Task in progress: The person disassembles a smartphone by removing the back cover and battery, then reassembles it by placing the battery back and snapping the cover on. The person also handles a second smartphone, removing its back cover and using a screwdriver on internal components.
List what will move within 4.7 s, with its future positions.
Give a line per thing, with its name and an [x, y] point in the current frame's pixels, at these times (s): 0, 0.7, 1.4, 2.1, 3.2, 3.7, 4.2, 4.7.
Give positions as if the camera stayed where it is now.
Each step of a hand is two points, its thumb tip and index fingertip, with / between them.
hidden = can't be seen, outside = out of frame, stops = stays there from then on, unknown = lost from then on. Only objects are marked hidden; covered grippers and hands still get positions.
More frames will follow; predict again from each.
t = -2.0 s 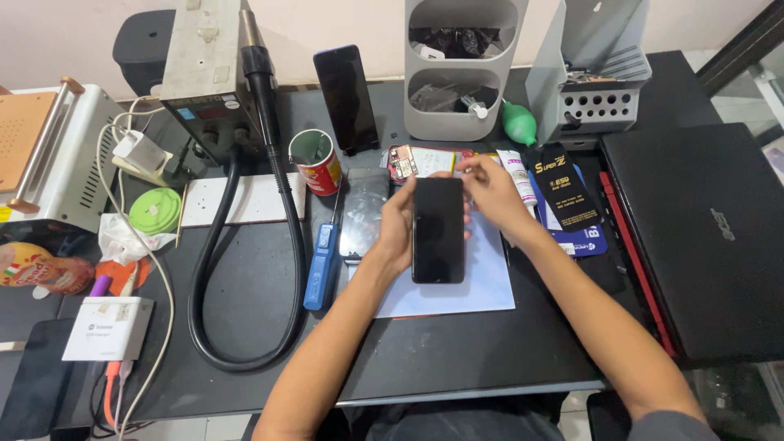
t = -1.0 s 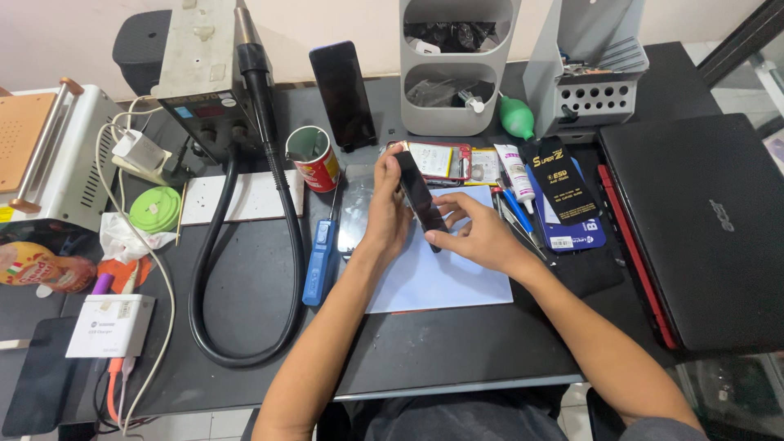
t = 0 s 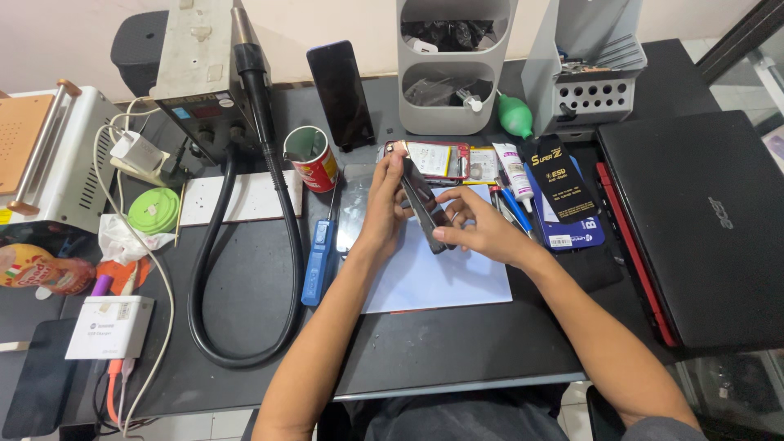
phone display panel with silver backing: [430, 201] [452, 172] [464, 180] [453, 171] [427, 155] [436, 152] stops
gray phone midframe with orange flex cable: [418, 206] [419, 205] [418, 219] [419, 219] [389, 199] [412, 198] [443, 180] [440, 190]
left hand: [394, 158]/[406, 152] [384, 155]/[407, 156] [402, 156]/[419, 156] [405, 165]/[413, 161] [368, 162]/[371, 149] [389, 168]/[390, 147] [393, 164]/[406, 159] [398, 167]/[406, 161]
right hand: [438, 236]/[436, 203] [473, 193]/[459, 182] [509, 166]/[460, 180] [484, 178]/[466, 170] [453, 155]/[466, 130] [447, 209]/[444, 203] [482, 185]/[475, 179] [473, 199]/[470, 194]

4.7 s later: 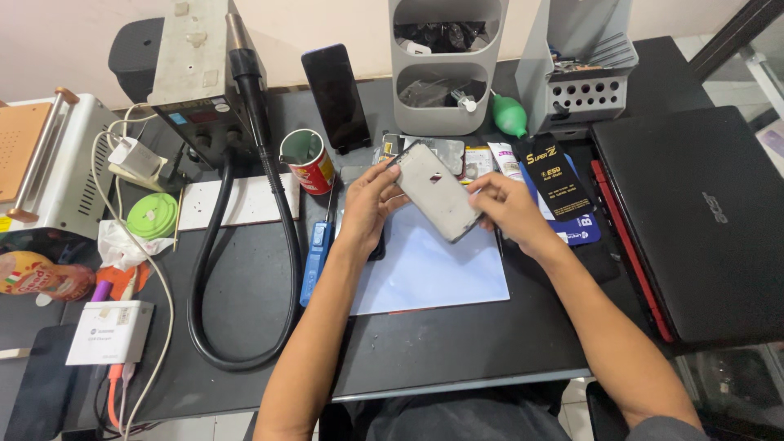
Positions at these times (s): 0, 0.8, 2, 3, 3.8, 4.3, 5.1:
gray phone midframe with orange flex cable: [437, 191] [443, 235] [426, 220] [421, 231] [423, 230] [424, 224] [432, 229]
left hand: [395, 168]/[403, 162] [440, 201]/[440, 172] [423, 178]/[462, 195] [420, 189]/[464, 209] [422, 188]/[468, 207] [423, 181]/[464, 195] [437, 193]/[467, 206]

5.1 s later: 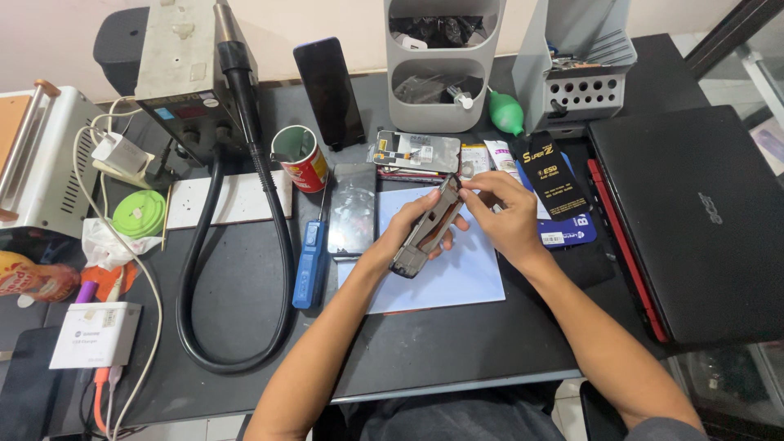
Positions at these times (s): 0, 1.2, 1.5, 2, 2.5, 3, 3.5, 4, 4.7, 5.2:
gray phone midframe with orange flex cable: [428, 227] [423, 225] [423, 227] [422, 232] [423, 229] [422, 229] [423, 231] [420, 216] [417, 206] [422, 215]
left hand: [433, 190]/[463, 203] [419, 181]/[465, 195] [420, 185]/[467, 196] [424, 189]/[468, 215] [419, 186]/[468, 206] [418, 185]/[468, 206] [426, 189]/[470, 211] [422, 193]/[440, 170] [427, 184]/[415, 163] [428, 186]/[427, 170]
right hand: [465, 195]/[466, 182] [476, 185]/[471, 180] [472, 190]/[463, 191] [472, 194]/[468, 202] [474, 190]/[462, 194] [475, 187]/[463, 195] [472, 194]/[463, 200] [493, 172]/[487, 168] [508, 220]/[513, 212] [516, 225]/[512, 212]

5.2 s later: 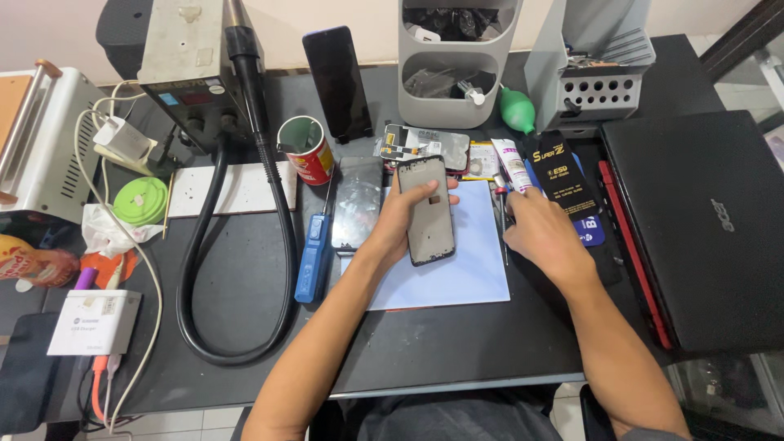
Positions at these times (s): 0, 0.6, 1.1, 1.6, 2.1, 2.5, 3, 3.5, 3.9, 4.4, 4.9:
gray phone midframe with orange flex cable: [426, 211] [431, 220] [434, 220] [438, 220] [445, 214] [435, 149] [418, 143] [419, 147] [441, 171] [446, 143] [414, 126]
black smartphone: [356, 203] [356, 203] [356, 203] [356, 203] [356, 203] [356, 203] [365, 196] [365, 191] [377, 180] [378, 174] [363, 168]
left hand: [434, 182]/[433, 166] [433, 176]/[447, 178] [430, 172]/[447, 179] [333, 193]/[329, 198] [330, 195]/[328, 194] [333, 190]/[329, 185] [391, 192]/[347, 170] [389, 193]/[356, 182] [398, 177]/[362, 152] [381, 155]/[374, 148] [360, 143]/[363, 139]
right hand: [520, 225]/[517, 211] [532, 179]/[534, 174] [454, 214]/[455, 197] [459, 209]/[458, 199] [460, 201]/[457, 192] [437, 121]/[436, 117] [414, 117]/[418, 116] [424, 140]/[425, 136] [454, 185]/[456, 177] [450, 175]/[460, 136] [419, 150]/[420, 118]

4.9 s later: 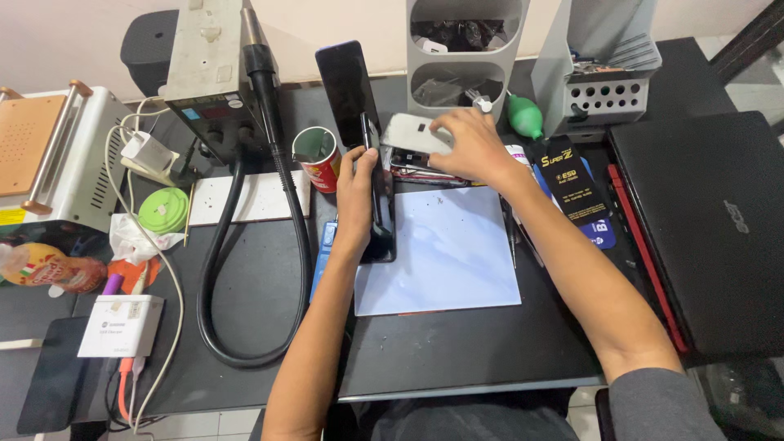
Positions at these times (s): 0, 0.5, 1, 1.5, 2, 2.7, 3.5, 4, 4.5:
gray phone midframe with orange flex cable: [423, 135] [432, 151] [442, 151] stops
black smartphone: [374, 175] [390, 177] [423, 191] [445, 204] [451, 211] [451, 209] [453, 210] [457, 217] [457, 216]
left hand: [371, 152]/[373, 148] [375, 157]/[399, 166] [410, 170]/[435, 173] [456, 199]/[441, 171] [477, 217]/[437, 166] [477, 216]/[429, 163] [480, 219]/[430, 167] [479, 216]/[463, 183] [483, 219]/[459, 180]
right hand: [429, 157]/[429, 126] [443, 174]/[438, 146] [490, 188]/[489, 185] [471, 199]/[458, 196] [481, 195]/[475, 194] [478, 198]/[476, 194] [480, 198]/[479, 197] [487, 192]/[479, 186] [484, 196]/[481, 188]

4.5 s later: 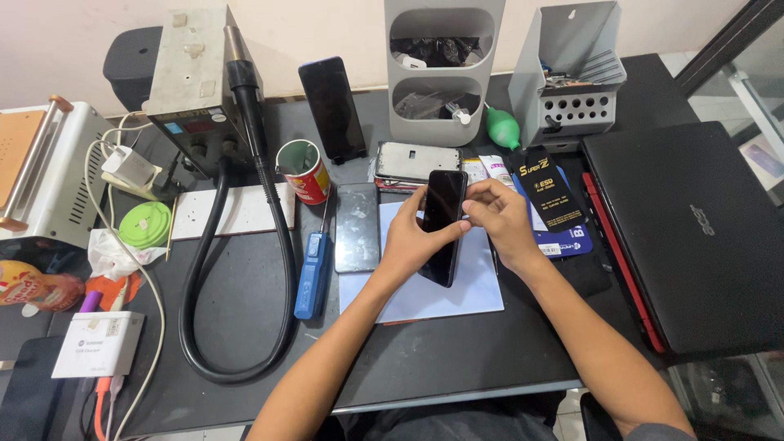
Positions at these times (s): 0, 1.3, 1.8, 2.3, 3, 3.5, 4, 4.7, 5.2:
black smartphone: [442, 225] [444, 224] [446, 226] [407, 206] [390, 199] [385, 200] [396, 201] [423, 212] [363, 185]
left hand: [467, 227]/[443, 190] [469, 235]/[421, 180] [469, 238]/[429, 181] [415, 192]/[414, 191] [387, 181]/[397, 199] [381, 179]/[393, 196] [396, 182]/[403, 191] [446, 218]/[407, 169] [375, 172]/[368, 163]
right hand: [468, 205]/[465, 198] [470, 206]/[466, 174] [481, 195]/[469, 178] [504, 189]/[508, 180] [497, 197]/[514, 179] [553, 172]/[544, 165] [523, 181]/[522, 174] [547, 170]/[536, 175] [495, 199]/[498, 186]

